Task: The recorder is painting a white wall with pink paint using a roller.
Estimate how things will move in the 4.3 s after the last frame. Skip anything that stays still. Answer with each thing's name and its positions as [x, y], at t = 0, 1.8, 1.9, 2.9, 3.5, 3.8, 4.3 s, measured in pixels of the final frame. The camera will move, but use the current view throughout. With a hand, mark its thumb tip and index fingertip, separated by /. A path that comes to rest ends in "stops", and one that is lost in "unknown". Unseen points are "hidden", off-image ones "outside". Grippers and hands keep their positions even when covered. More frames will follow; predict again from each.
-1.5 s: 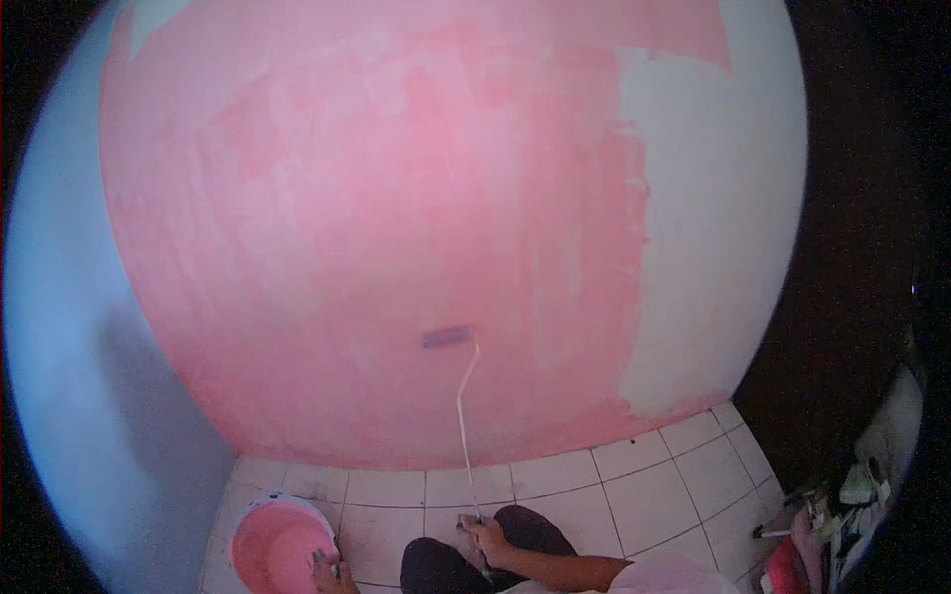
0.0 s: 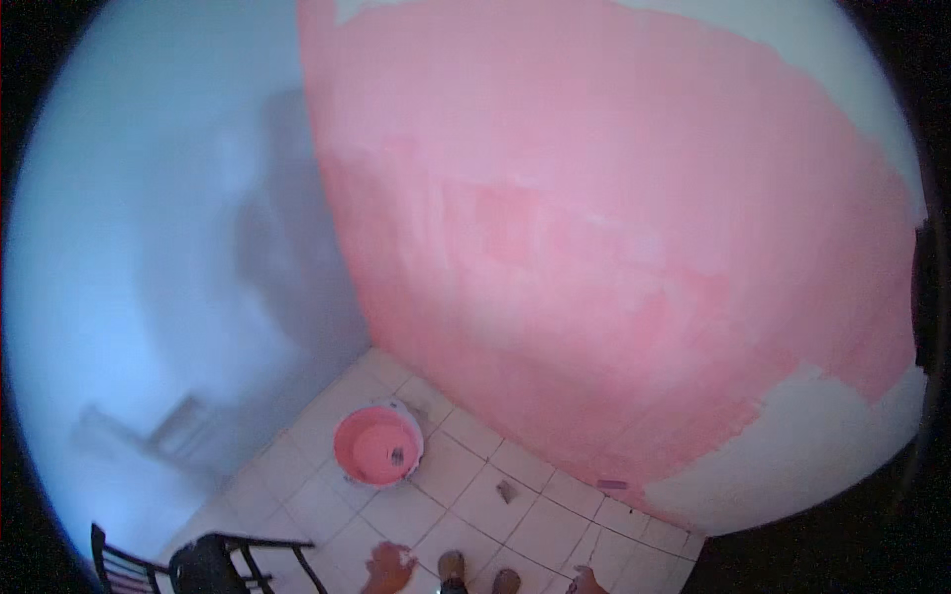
long-handled paint roller: [603, 520] outside outside outside outside outside outside
left hand: [416, 563]/[407, 552] [291, 551]/[295, 542] [291, 552]/[296, 543] [290, 550]/[285, 540] [281, 544]/[290, 546] [280, 562]/[284, 560] [361, 573]/[362, 569]
right hand: [572, 576]/[573, 569] outside outside outside outside outside outside

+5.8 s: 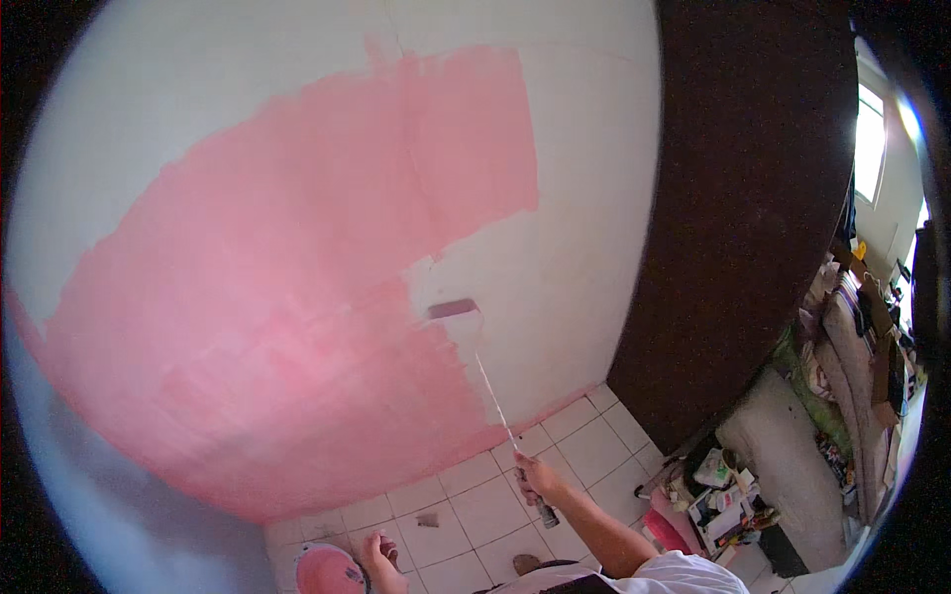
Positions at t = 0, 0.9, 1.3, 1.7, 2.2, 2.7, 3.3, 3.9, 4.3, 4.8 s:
long-handled paint roller: [487, 386] [528, 420] [483, 408] [499, 422] [488, 399] [502, 399] [474, 408] [481, 398] [535, 377] [565, 346]
left hand: [379, 534]/[383, 536] [360, 589]/[368, 589] outside outside [379, 576]/[384, 575] [391, 550]/[397, 551] [357, 530]/[367, 531] [371, 518]/[378, 519] [368, 542]/[374, 542] [388, 530]/[396, 530]
right hand: [520, 450]/[528, 474] [553, 469]/[557, 487] [506, 455]/[512, 471] [528, 477]/[528, 467] [522, 467]/[521, 441] [532, 465]/[529, 439] [519, 476]/[507, 459] [532, 463]/[517, 446] [572, 431]/[561, 418] [596, 446]/[597, 413]

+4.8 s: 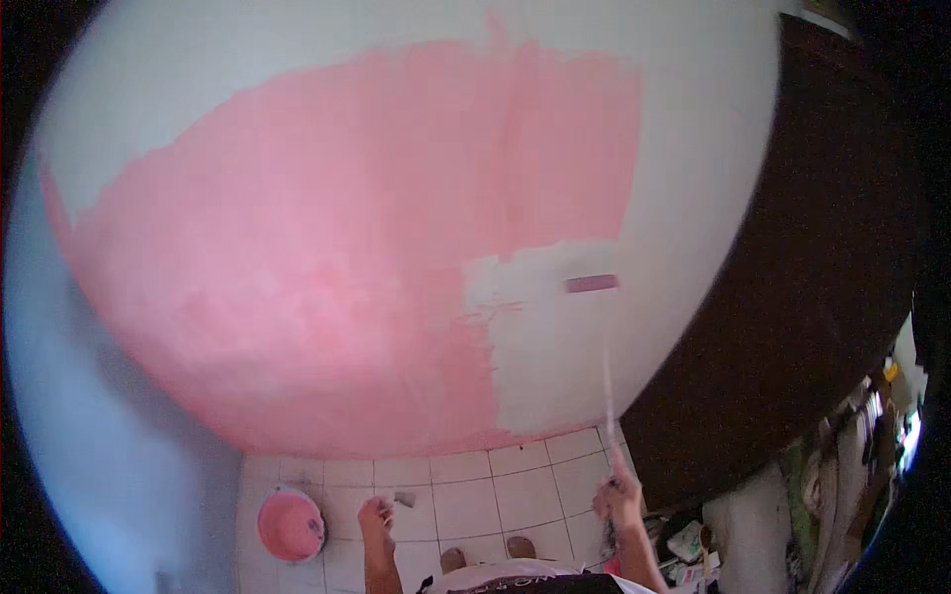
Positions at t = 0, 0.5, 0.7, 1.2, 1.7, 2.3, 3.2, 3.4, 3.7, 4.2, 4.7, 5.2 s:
long-handled paint roller: [608, 379] [379, 506] [349, 538] [291, 560] [282, 530] [293, 541] [286, 543] [295, 544] [294, 545] [282, 543] [276, 521] [257, 527]
left hand: [375, 498]/[383, 500] [381, 532]/[400, 523] [360, 563]/[378, 554] [293, 572]/[303, 563] [296, 571]/[304, 568] [307, 555]/[314, 553] [305, 566]/[311, 563] [305, 569]/[311, 567] [303, 574]/[310, 571] [299, 577]/[306, 575] [290, 585]/[295, 582] [273, 558]/[284, 559]
right hand: [603, 483]/[614, 451] [467, 574]/[448, 539] [438, 588]/[414, 558] [363, 578]/[368, 573] [320, 537]/[310, 526] [311, 543]/[308, 537] [307, 545]/[299, 538] [318, 546]/[310, 539] [316, 549]/[312, 541] [300, 548]/[296, 540] [294, 535]/[296, 531] [301, 565]/[306, 564]

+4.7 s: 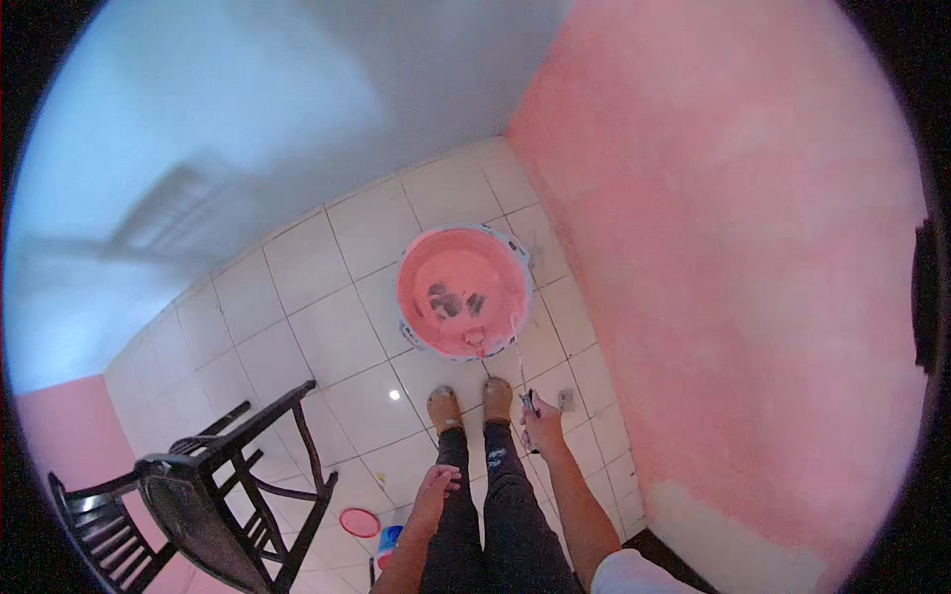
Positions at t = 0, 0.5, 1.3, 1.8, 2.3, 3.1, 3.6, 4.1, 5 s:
long-handled paint roller: [517, 345] [528, 387] outside outside [741, 580] [741, 567] [696, 543] [688, 523] [689, 515]
left hand: [448, 473]/[456, 471] [492, 453]/[497, 457] outside outside outside [727, 592]/[726, 586] [688, 570]/[679, 567] [676, 543]/[669, 540] [676, 537]/[675, 531]
right hand: [527, 409]/[528, 396] [534, 525]/[537, 522] outside outside outside outside [621, 586]/[618, 578] [619, 549]/[613, 545] [629, 526]/[627, 521]

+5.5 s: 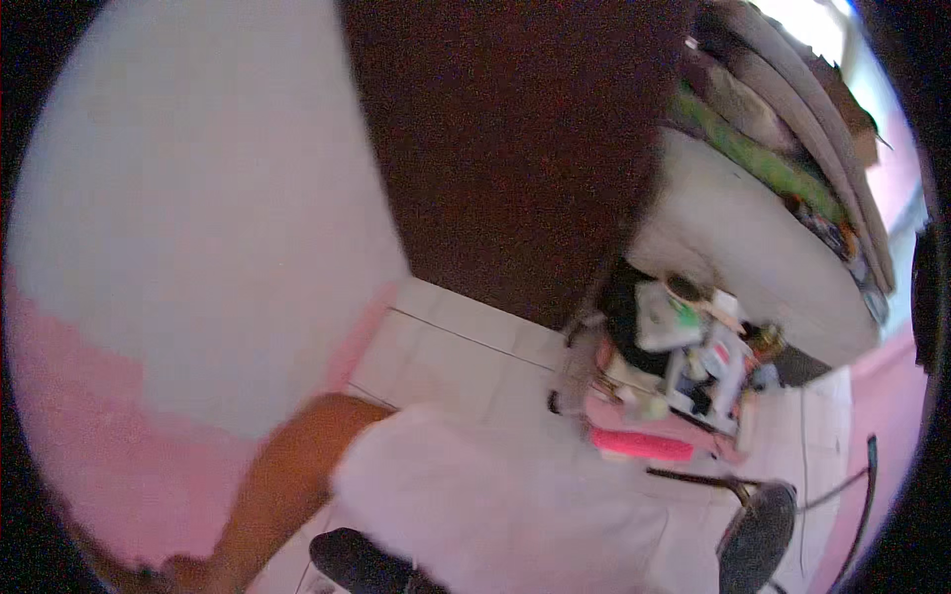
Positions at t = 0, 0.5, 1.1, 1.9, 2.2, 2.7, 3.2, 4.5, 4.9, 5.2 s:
long-handled paint roller: [131, 572] hidden [69, 370] [38, 384] [57, 393] [57, 423] [56, 414] [146, 411] [90, 284] [168, 332]

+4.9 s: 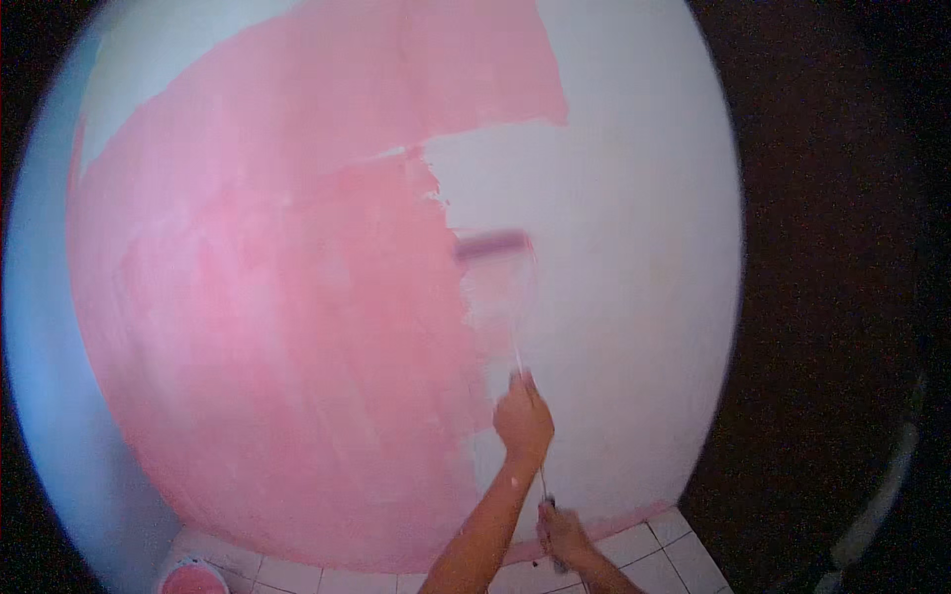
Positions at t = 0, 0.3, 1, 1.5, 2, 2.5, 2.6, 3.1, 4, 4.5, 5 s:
long-handled paint roller: [519, 356] [526, 430] [502, 432] [505, 472] [529, 527] [518, 527] [526, 542] [515, 542] [520, 550] [549, 569] [541, 564]
left hand: [529, 379]/[526, 387] [541, 453]/[535, 451] [514, 456]/[511, 461] [522, 498]/[515, 498] [537, 543]/[531, 543] [528, 546]/[524, 544] [534, 557]/[533, 558] [525, 556]/[522, 555] [534, 564]/[537, 566] [557, 584]/[560, 589] [555, 575]/[555, 577]
right hand: [543, 508]/[543, 534] [550, 545]/[552, 554] [528, 562]/[534, 573] [544, 590]/outside outside outside outside outside outside outside outside

